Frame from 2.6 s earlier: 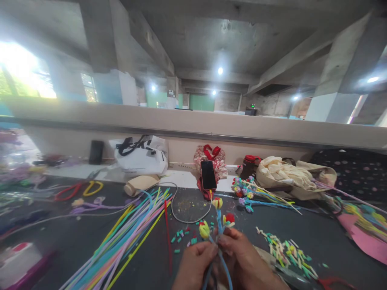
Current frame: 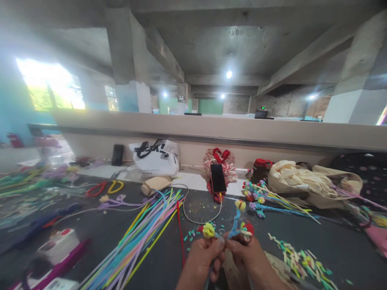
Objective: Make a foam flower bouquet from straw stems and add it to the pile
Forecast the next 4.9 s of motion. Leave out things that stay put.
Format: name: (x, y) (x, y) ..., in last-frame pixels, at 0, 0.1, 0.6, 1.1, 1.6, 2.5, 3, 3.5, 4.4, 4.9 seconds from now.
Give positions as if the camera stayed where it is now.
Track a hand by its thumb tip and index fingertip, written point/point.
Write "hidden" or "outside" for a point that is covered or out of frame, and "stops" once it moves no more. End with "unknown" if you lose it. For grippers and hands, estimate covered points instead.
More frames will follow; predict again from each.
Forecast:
yellow and red flower bouquet with blue stems: (231, 232) (231, 232) (231, 238) (236, 262) (210, 234) (230, 256) (237, 286) (233, 282) (209, 220) (218, 224)
left hand: (225, 238)/(224, 257) (226, 241)/(224, 255) (218, 242)/(215, 251) (221, 261)/(216, 263) (213, 244)/(210, 251) (218, 251)/(213, 257) (221, 273)/(223, 275) (225, 268)/(218, 275) (203, 227)/(202, 230) (216, 232)/(217, 232)
right hand: (226, 243)/(224, 241) (228, 243)/(226, 240) (221, 257)/(219, 248) (237, 259)/(239, 265) (217, 242)/(217, 249) (229, 235)/(230, 240) (216, 245)/(210, 252) (228, 257)/(227, 261) (205, 230)/(204, 232) (215, 234)/(216, 241)

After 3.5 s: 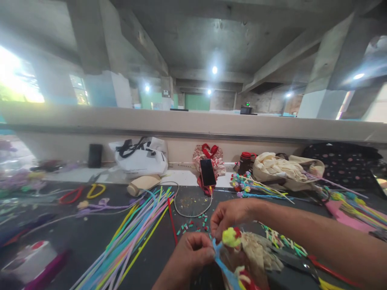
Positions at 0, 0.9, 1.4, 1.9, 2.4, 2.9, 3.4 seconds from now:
yellow and red flower bouquet with blue stems: (225, 262) (200, 213) (209, 214) (207, 220) (208, 221) (207, 215) (212, 216)
left hand: (218, 251)/(211, 259) (196, 219)/(195, 223) (208, 222)/(209, 222) (203, 224)/(205, 226) (204, 225)/(205, 226) (203, 221)/(203, 225) (207, 222)/(208, 226)
right hand: (220, 242)/(219, 245) (197, 221)/(197, 224) (207, 224)/(208, 230) (204, 229)/(205, 239) (206, 234)/(211, 245) (203, 229)/(207, 240) (205, 224)/(206, 240)

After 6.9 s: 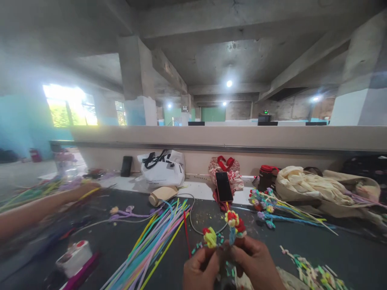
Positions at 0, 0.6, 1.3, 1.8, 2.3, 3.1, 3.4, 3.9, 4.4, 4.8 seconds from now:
yellow and red flower bouquet with blue stems: (227, 238) (228, 239) (230, 244) (238, 242) (229, 247) (211, 236) (209, 236) (206, 237) (214, 237) (214, 238)
left hand: (223, 251)/(224, 257) (232, 259)/(229, 259) (217, 252)/(218, 241) (232, 270)/(233, 264) (233, 261)/(232, 281) (217, 250)/(212, 250) (215, 248)/(209, 248) (210, 246)/(207, 242) (221, 252)/(221, 247) (221, 252)/(221, 250)
right hand: (228, 249)/(226, 255) (228, 247)/(227, 254) (237, 260)/(237, 270) (244, 255)/(240, 260) (231, 259)/(230, 265) (229, 256)/(231, 267) (223, 273)/(217, 278) (222, 263)/(223, 261) (222, 264)/(221, 271) (226, 258)/(229, 271)

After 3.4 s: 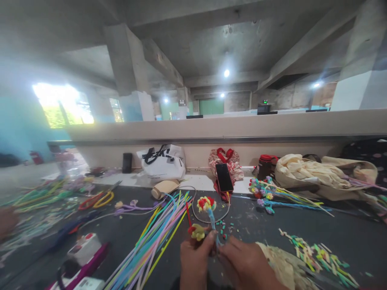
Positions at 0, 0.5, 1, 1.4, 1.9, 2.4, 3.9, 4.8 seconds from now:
yellow and red flower bouquet with blue stems: (210, 223) (207, 224) (215, 224) (215, 224) (217, 223) (220, 217) (205, 227) (189, 276)
left hand: (216, 234)/(210, 234) (211, 232)/(209, 229) (222, 237)/(222, 232) (222, 237)/(221, 235) (221, 238)/(220, 239) (224, 242)/(226, 239) (217, 235)/(213, 240) outside/(199, 283)
right hand: (224, 255)/(219, 260) (223, 247)/(224, 245) (222, 247)/(222, 254) (226, 242)/(229, 253) (228, 244)/(227, 253) (225, 240)/(229, 250) (225, 254)/(228, 259) outside

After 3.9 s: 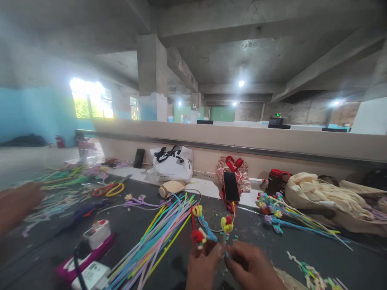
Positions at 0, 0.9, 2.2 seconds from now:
yellow and red flower bouquet with blue stems: (212, 234) (201, 277) hidden
left hand: (225, 243)/(220, 248) outside/(212, 285) unknown
right hand: (231, 266)/(233, 272) outside unknown

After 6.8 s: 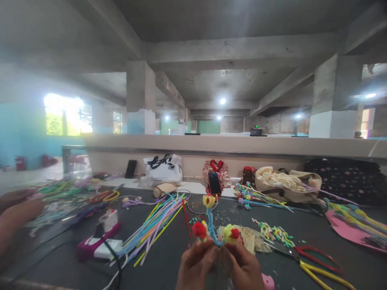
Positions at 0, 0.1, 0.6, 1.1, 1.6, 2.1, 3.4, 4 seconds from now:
left hand: (219, 251)/(214, 245) (221, 250)/(217, 244) (214, 239)/(211, 237) (221, 248)/(220, 241) (214, 242)/(212, 239) (215, 242)/(214, 242) unknown
right hand: (222, 250)/(217, 254) (220, 250)/(216, 253) (219, 251)/(219, 265) (219, 251)/(217, 267) (222, 249)/(216, 266) (215, 257)/(215, 274) (221, 243)/(219, 252) (220, 243)/(219, 256)

